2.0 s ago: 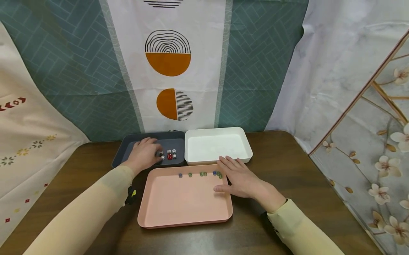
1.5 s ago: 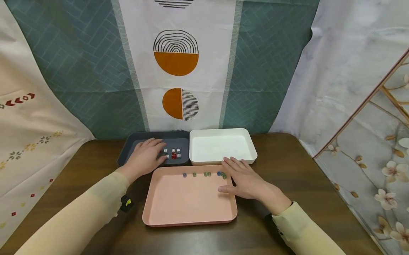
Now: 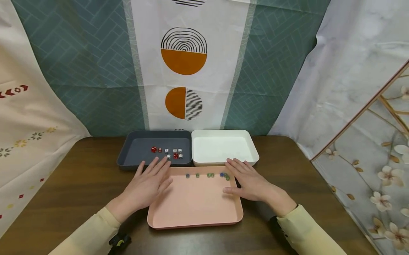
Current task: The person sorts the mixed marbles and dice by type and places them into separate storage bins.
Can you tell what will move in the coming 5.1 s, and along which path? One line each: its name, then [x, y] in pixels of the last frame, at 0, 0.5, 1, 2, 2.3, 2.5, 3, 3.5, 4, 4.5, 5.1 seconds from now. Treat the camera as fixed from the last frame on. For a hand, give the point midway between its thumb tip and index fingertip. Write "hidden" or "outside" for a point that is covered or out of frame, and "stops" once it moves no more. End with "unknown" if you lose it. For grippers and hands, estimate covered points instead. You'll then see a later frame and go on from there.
green glass marble: [197, 175] [197, 175] [197, 175] [197, 175] [197, 175] [197, 175] [199, 177] [202, 173] [202, 165] [203, 159] [204, 153]
right hand: [223, 177] [223, 177] [215, 178] [197, 179] [196, 177] [195, 176] [198, 176] [200, 173] [202, 167] [202, 161] [203, 155]

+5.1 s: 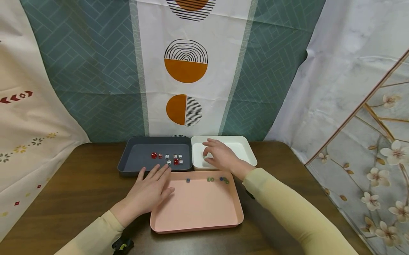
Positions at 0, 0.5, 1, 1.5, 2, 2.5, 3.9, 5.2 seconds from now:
green glass marble: [204, 157] [201, 155] [200, 151] [198, 152] [196, 153] [198, 152] [194, 155] [194, 155]
right hand: [203, 159] [200, 156] [198, 153] [195, 155] [194, 155] [196, 153] [189, 178] [187, 181]

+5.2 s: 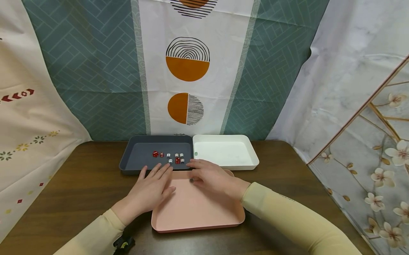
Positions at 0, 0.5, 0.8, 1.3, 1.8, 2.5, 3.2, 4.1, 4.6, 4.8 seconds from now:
blue glass marble: [191, 181] [192, 181] [192, 181] [198, 169] [203, 156] [203, 151] [202, 153] [199, 153] stops
right hand: [189, 180] [191, 183] [192, 182] [198, 171] [202, 157] [201, 152] [201, 153] [201, 151] [209, 156] [211, 159]

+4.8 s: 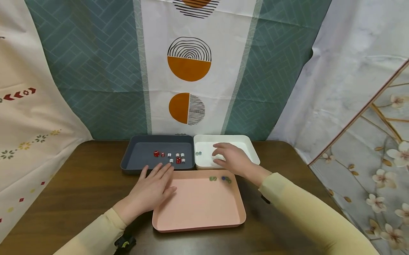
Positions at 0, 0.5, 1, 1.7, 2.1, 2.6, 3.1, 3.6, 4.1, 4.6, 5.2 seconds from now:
green glass marble: [215, 178] [215, 178] [215, 178] [215, 178] [215, 179] [217, 180] [219, 172] [218, 160] [215, 154] [212, 153] [211, 153]
right hand: [212, 159] [213, 170] [215, 178] [215, 181] [214, 181] [216, 181] [218, 174] [217, 162] [213, 154] stops

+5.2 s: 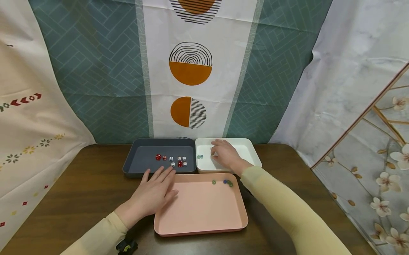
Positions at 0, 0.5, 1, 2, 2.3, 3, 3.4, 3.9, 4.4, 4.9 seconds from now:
green glass marble: [212, 156] [210, 156] [201, 162] stops
right hand: [211, 157] [208, 158] [208, 154] [204, 160] [205, 164] [212, 179] [213, 183] stops

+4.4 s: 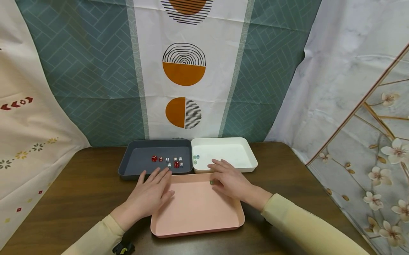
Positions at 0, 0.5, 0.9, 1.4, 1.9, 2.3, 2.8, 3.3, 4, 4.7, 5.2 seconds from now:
green glass marble: [212, 183] [211, 183] [210, 183] [210, 174] [209, 165] [208, 160] [205, 160] [203, 159] [199, 160] [194, 159] [194, 159]
right hand: [211, 185] [210, 185] [209, 184] [210, 176] [209, 167] [207, 163] [204, 162] [202, 161] [198, 162] [203, 162] [208, 165]

